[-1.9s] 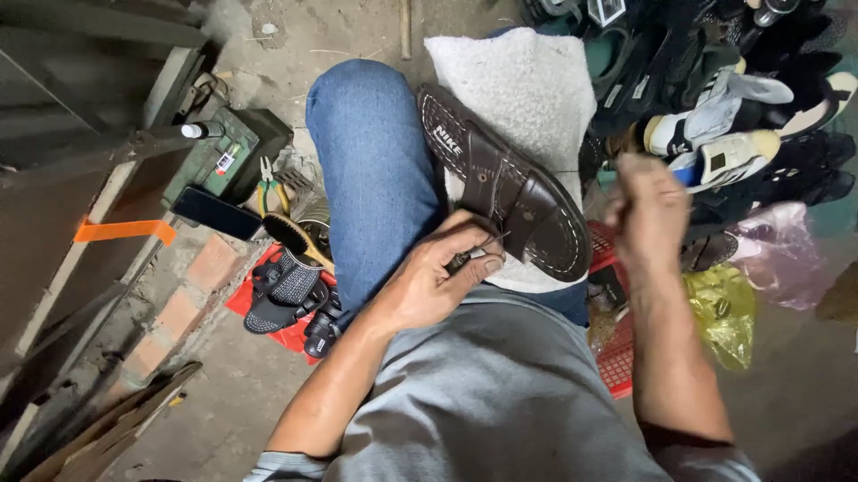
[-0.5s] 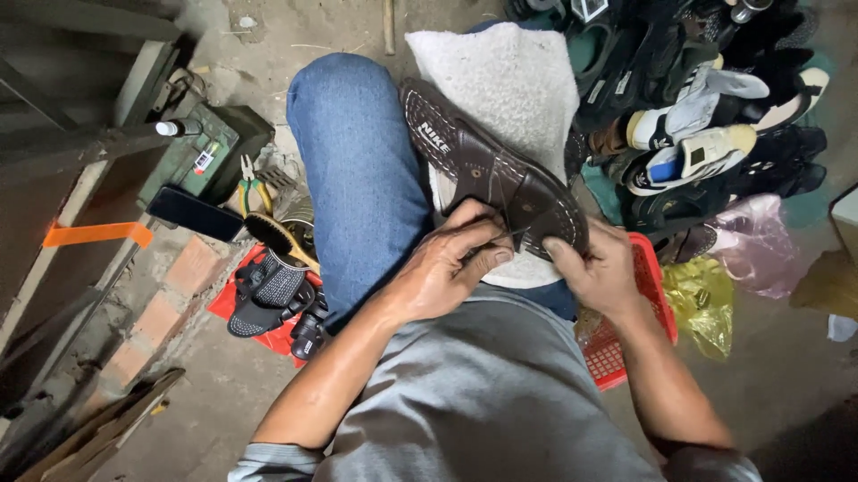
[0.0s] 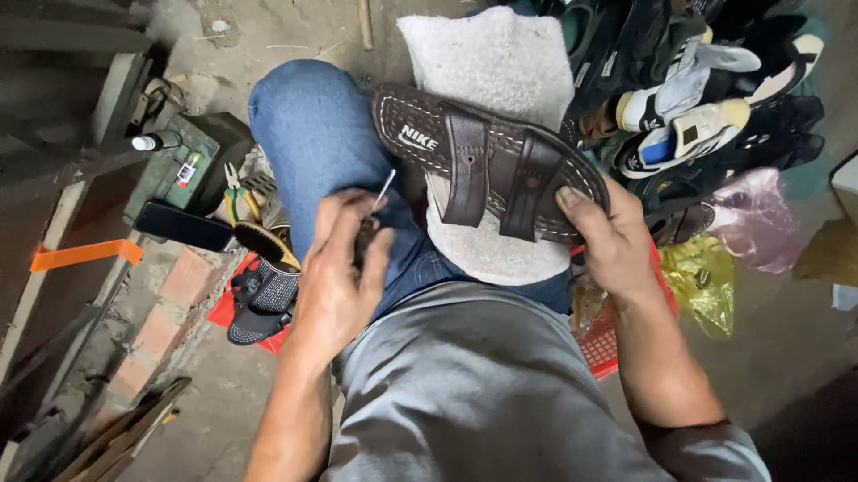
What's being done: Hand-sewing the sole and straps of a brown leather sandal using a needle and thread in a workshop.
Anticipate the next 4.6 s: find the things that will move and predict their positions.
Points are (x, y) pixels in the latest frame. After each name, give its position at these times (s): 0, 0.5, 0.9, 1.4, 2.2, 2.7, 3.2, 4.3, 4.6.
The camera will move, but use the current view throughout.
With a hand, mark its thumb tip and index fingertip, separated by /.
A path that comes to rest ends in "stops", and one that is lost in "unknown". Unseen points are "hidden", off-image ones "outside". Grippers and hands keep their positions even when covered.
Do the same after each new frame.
brown leather Nike sandal: (488, 163) (486, 156) (487, 154) (487, 154) (449, 175) (453, 162) (454, 170) (457, 163) (458, 161)
sewing awl: (373, 214) (480, 173) (482, 167) (486, 162) (420, 188) (430, 182) (410, 207) (408, 192) (417, 195)
left hand: (387, 231)/(383, 208) (470, 216)/(492, 180) (462, 212)/(485, 164) (466, 209)/(489, 162) (403, 221)/(432, 175) (423, 211)/(450, 169) (421, 206)/(451, 183) (421, 194)/(457, 168) (425, 201)/(440, 226)
right hand: (568, 194)/(561, 207) (574, 185)/(566, 193) (570, 182)/(571, 201) (569, 185)/(567, 197) (487, 248)/(479, 195) (493, 241)/(491, 182) (488, 242)/(497, 190) (490, 236)/(492, 188) (492, 235)/(488, 185)

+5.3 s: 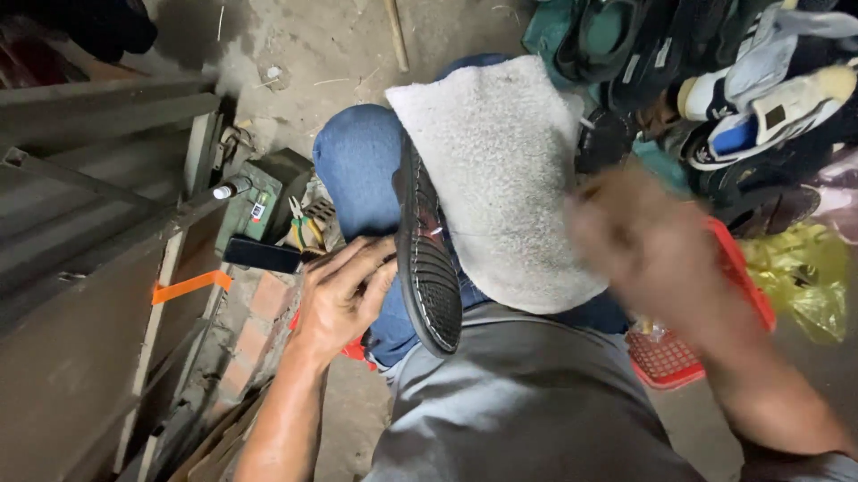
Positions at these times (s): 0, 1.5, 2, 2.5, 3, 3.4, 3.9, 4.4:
brown leather Nike sandal: (426, 241) (430, 245) (414, 252) (386, 289) (422, 304) (422, 306) (403, 281) (488, 233)
sewing awl: (389, 254) hidden (329, 292) (362, 280) (363, 288) (346, 289) (377, 307) (420, 287)
dark sewing thread: hidden hidden hidden (415, 229) (389, 271) (382, 268) hidden hidden
left hand: (394, 262)/(396, 245) (422, 264)/(407, 255) (363, 287)/(332, 299) (377, 294)/(359, 293) (378, 298)/(364, 296) (380, 289)/(363, 251) (410, 301)/(395, 315) (453, 271)/(431, 290)
right hand: (578, 208)/(592, 234) (461, 271)/(427, 239) (454, 261)/(434, 237) (494, 362)/(477, 362) (385, 266)/(396, 263) (387, 264)/(388, 259) (416, 355)/(417, 257) (548, 260)/(558, 257)

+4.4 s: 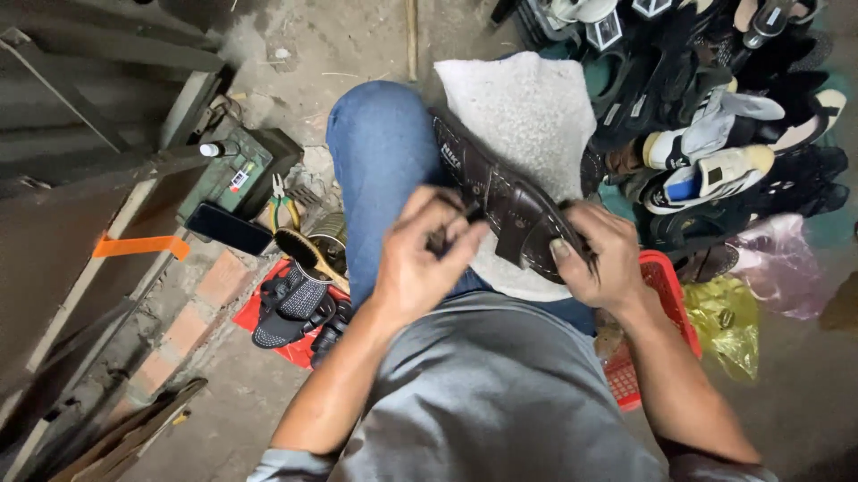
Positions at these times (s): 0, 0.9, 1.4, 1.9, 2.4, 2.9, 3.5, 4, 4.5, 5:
brown leather Nike sandal: (509, 201) (511, 194) (510, 197) (466, 217) (466, 217) (465, 211) (515, 204) (518, 199) stops
sewing awl: (448, 234) (488, 217) (421, 279) (370, 292) (433, 260) (439, 260) (457, 260) (509, 247) (518, 244) (511, 240)
left hand: (481, 223)/(458, 239) (480, 205)/(491, 205) (454, 281)/(460, 282) (403, 293)/(405, 293) (446, 256)/(439, 212) (453, 254)/(459, 238) (473, 252)/(474, 241) (508, 232)/(514, 231) (517, 221)/(526, 210) (518, 221)/(534, 222)
right hand: (555, 237)/(559, 240) (565, 233)/(564, 242) (551, 254)/(557, 248) (629, 208)/(627, 205) (493, 235)/(497, 212) (483, 327)/(486, 212) (574, 259)/(554, 236) (592, 240)/(582, 245) (591, 228)/(576, 235) (590, 237)/(582, 243)

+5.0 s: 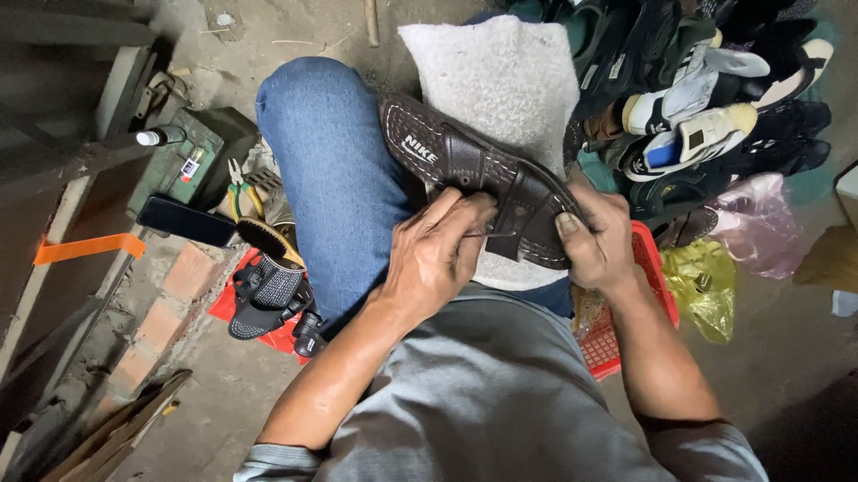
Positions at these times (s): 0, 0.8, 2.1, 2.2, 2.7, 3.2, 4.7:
brown leather Nike sandal: (483, 182) (491, 178) (509, 176) (504, 184) (486, 181) (469, 189) (401, 224)
sewing awl: (476, 236) (471, 219) (494, 200) (475, 211) (448, 218) (450, 206) (278, 254)
left hand: (482, 214)/(499, 215) (473, 247)/(479, 196) (484, 231)/(515, 199) (460, 238)/(487, 199) (444, 230)/(479, 190) (439, 229)/(454, 195) (313, 254)/(274, 273)
right hand: (565, 219)/(557, 225) (563, 200)/(575, 192) (545, 220)/(555, 208) (541, 245)/(538, 227) (516, 254)/(523, 202) (480, 319)/(506, 213) (457, 234)/(439, 225)

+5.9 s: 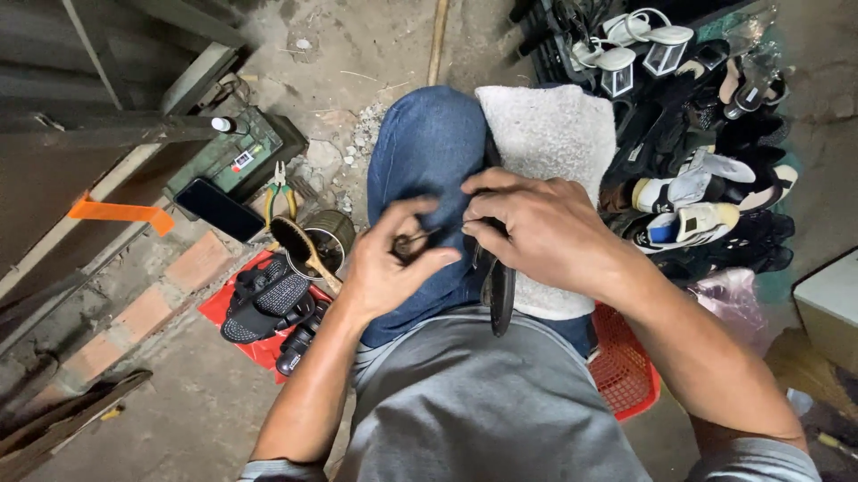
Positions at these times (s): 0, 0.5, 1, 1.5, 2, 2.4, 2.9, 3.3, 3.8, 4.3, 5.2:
brown leather Nike sandal: (496, 261) (508, 234) (532, 224) (535, 241) (533, 302) (544, 333) (478, 287) (444, 208) (451, 193) (438, 203) (438, 203)
sewing awl: (410, 242) (428, 276) (493, 235) (538, 275) (515, 323) (476, 335) (428, 300) (410, 226) (387, 215) (367, 242) (404, 234)
left hand: (453, 253)/(436, 215) (460, 264)/(451, 281) (519, 226)/(498, 239) (528, 269)/(544, 247) (533, 320)/(510, 338) (503, 349)/(500, 355) (452, 311)/(450, 320) (431, 227)/(434, 234) (408, 220)/(406, 232) (387, 243)/(390, 244) (423, 227)/(431, 221)
right hand: (474, 227)/(466, 224) (499, 295)/(525, 211) (575, 266)/(580, 287) (593, 279)/(576, 295) (584, 337)/(592, 352) (575, 364)/(585, 378) (500, 323)/(520, 338) (461, 230)/(483, 246) (455, 217)/(476, 229) (613, 166)/(641, 200) (444, 289)/(452, 195)

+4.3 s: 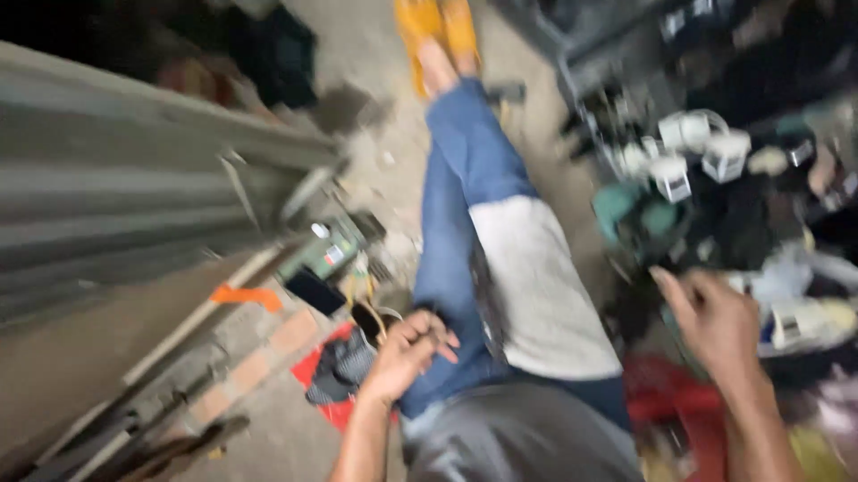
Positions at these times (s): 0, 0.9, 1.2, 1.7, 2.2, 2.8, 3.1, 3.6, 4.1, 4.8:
brown leather Nike sandal: (488, 301) (488, 301) (520, 302) (533, 315) (560, 299) (544, 289) (547, 290) (547, 286) stops
sewing awl: (421, 340) (453, 335) (489, 331) (515, 342) (500, 332) (536, 301) (540, 311) (559, 333) (562, 323) (558, 300)
left hand: (438, 341)/(441, 342) (469, 329)/(477, 324) (504, 319)/(515, 314) (530, 332)/(537, 325) (525, 324)/(534, 318) (528, 329)/(532, 300) (535, 331)/(541, 307) (570, 345)/(581, 316) (554, 340)/(564, 311) (545, 329)/(557, 300)
right hand: (659, 278)/(694, 313) (484, 391)/(495, 302) (547, 368)/(580, 356) (605, 389)/(637, 423) (600, 327)/(600, 316) (560, 349)/(604, 270) (570, 346)/(603, 274) (568, 348)/(607, 267) (567, 346)/(604, 269) (573, 328)/(602, 264)

